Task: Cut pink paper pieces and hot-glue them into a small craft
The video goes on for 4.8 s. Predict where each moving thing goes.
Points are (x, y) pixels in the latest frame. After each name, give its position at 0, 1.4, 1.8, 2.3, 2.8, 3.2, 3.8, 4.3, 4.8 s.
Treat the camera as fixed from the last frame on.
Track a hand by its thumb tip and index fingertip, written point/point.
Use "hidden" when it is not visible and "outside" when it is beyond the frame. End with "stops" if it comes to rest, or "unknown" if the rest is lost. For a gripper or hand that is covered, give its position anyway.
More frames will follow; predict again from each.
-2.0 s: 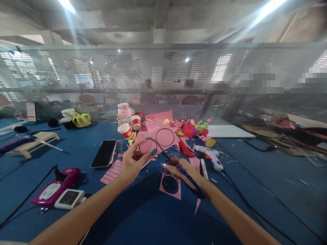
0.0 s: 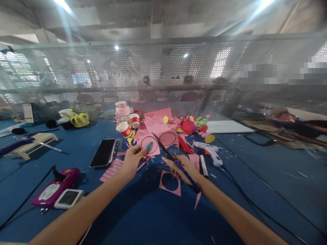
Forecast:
pink paper square with drawn circle: (168, 139) (163, 160) stops
left hand: (151, 148)/(148, 151) (150, 148)/(149, 147) (148, 147)/(148, 147) (147, 146)/(147, 147) (147, 146)/(146, 148) (145, 145)/(145, 147) (148, 147)/(143, 154) (146, 146)/(143, 153) (145, 145)/(141, 152)

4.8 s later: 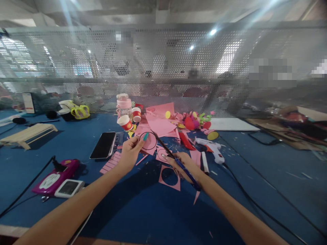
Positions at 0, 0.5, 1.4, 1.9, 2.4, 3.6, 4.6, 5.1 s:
left hand: (146, 139)/(142, 146) (146, 138)/(142, 141) (150, 142)/(147, 141) (151, 143)/(150, 142) (150, 142)/(149, 141) (151, 141)/(150, 139) (149, 140)/(148, 137) (149, 140)/(148, 136)

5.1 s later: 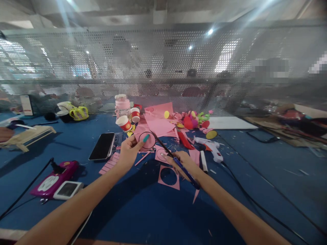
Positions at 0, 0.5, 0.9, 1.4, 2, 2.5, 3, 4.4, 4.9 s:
left hand: (147, 140)/(146, 136) (146, 139)/(145, 137) (145, 139)/(144, 137) (143, 138)/(142, 135) (147, 140)/(145, 142) (151, 143)/(150, 146) (150, 142)/(149, 146) stops

